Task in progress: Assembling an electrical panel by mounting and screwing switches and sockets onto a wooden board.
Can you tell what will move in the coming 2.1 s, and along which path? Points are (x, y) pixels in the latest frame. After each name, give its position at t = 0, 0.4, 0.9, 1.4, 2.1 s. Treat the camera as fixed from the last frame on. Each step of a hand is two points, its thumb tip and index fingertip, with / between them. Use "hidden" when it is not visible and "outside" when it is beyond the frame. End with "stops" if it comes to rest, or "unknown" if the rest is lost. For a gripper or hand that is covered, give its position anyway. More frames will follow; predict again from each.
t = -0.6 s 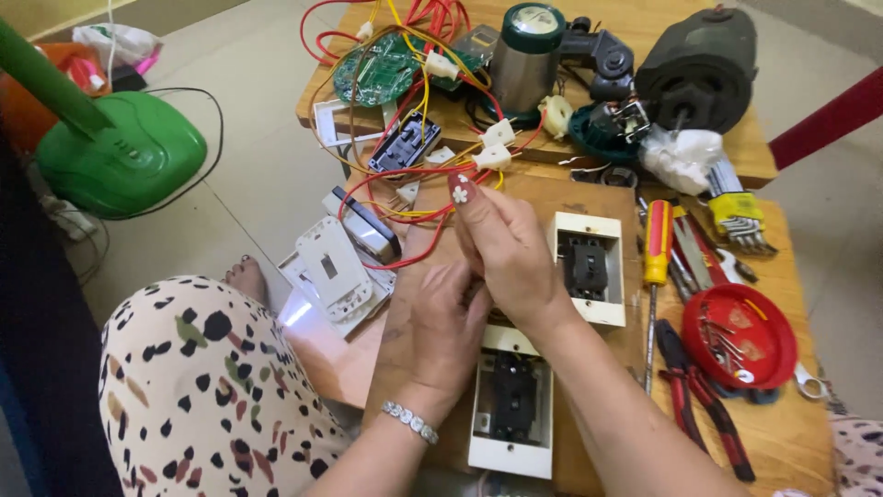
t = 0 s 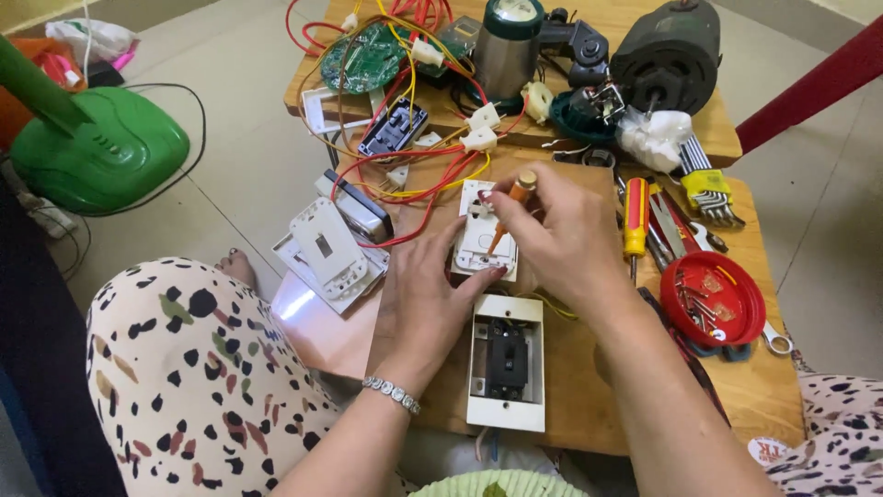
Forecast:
orange screwdriver: (509, 213) (515, 208) (546, 188) (570, 201) (562, 205)
left hand: (504, 273)/(463, 214) (506, 270)/(464, 211) (503, 272)/(464, 209) (503, 270)/(466, 211) (493, 237)/(494, 248)
right hand: (497, 203)/(499, 196) (504, 189)/(507, 186) (545, 162)/(546, 154) (604, 162)/(593, 160) (595, 169)/(589, 158)

